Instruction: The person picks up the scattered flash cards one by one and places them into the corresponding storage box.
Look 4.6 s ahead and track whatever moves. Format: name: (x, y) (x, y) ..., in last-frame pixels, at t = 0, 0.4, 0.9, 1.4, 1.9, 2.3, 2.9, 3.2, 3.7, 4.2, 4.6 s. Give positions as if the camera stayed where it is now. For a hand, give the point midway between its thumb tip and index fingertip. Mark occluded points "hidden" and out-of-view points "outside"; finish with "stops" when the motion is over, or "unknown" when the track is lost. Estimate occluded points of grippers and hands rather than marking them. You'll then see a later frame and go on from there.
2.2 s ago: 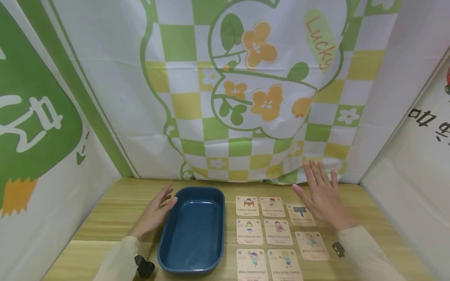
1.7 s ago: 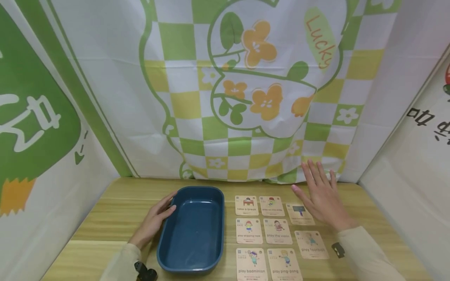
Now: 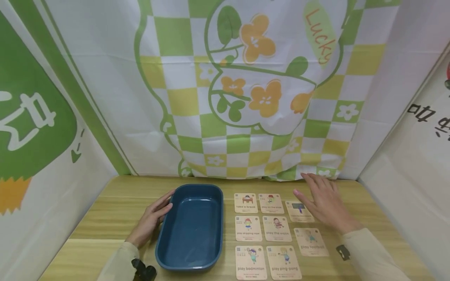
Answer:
right hand: (290, 181) (292, 189) (295, 201) (300, 215) (305, 229) (307, 236) (306, 237) (306, 237) (307, 238) (309, 237) (310, 234)

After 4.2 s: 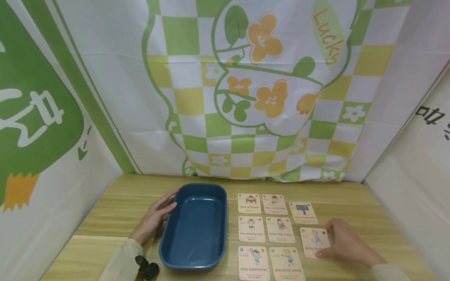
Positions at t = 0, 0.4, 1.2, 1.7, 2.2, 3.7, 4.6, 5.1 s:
play football flash card: (316, 243) (316, 243) (317, 239) (318, 237) (314, 230) (262, 219) (238, 217) (226, 216)
right hand: (313, 239) (314, 236) (318, 231) (320, 223) (316, 218) (268, 208) (245, 206) (233, 203)

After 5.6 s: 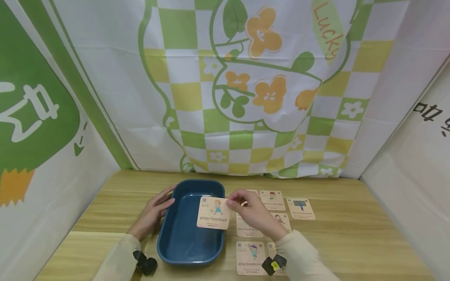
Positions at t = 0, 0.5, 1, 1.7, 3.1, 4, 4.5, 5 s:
play football flash card: (213, 213) (208, 217) (207, 223) (197, 234) stops
right hand: (221, 200) (216, 204) (212, 210) (212, 216) (246, 214) (274, 210) (286, 208) (295, 206)

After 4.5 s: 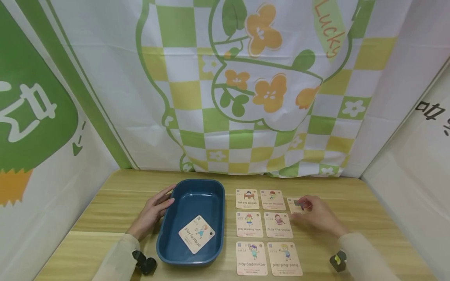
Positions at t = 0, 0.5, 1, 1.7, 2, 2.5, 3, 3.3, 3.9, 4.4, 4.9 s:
blackboard picture flash card: (299, 207) (299, 207) (301, 207) (303, 208) (305, 208) (306, 209) (307, 208) (308, 209) (304, 203) (300, 200) (289, 199)
right hand: (286, 208) (295, 205) (295, 205) (298, 205) (302, 204) (308, 203) (311, 204) (311, 206) (309, 202) (304, 199) (294, 198)

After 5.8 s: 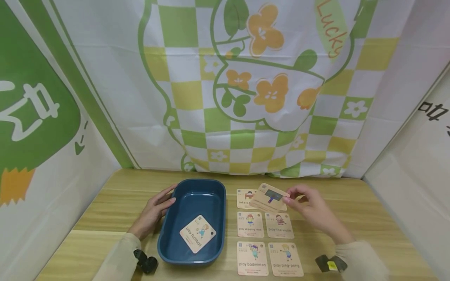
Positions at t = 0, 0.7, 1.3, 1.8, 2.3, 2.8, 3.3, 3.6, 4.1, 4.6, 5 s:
blackboard picture flash card: (270, 198) (249, 201) (231, 204) (219, 212) (213, 219) (211, 223) (208, 228) (209, 229) (200, 239) stops
right hand: (276, 198) (256, 199) (239, 202) (228, 206) (221, 213) (219, 218) (215, 223) (215, 223) (217, 222) (229, 221) (242, 221)

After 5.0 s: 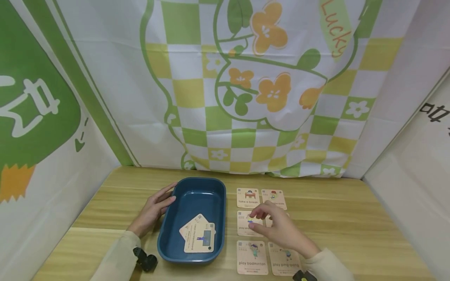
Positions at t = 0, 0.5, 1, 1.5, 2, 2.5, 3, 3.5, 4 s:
play ping-pong flash card: (285, 260) (285, 260) (285, 260) (285, 260) (285, 260) (288, 258) (288, 258) (290, 255) (291, 249)
right hand: (242, 220) (261, 226) (277, 234) (282, 247) (283, 253) (284, 254) (286, 253) (290, 244) (291, 239)

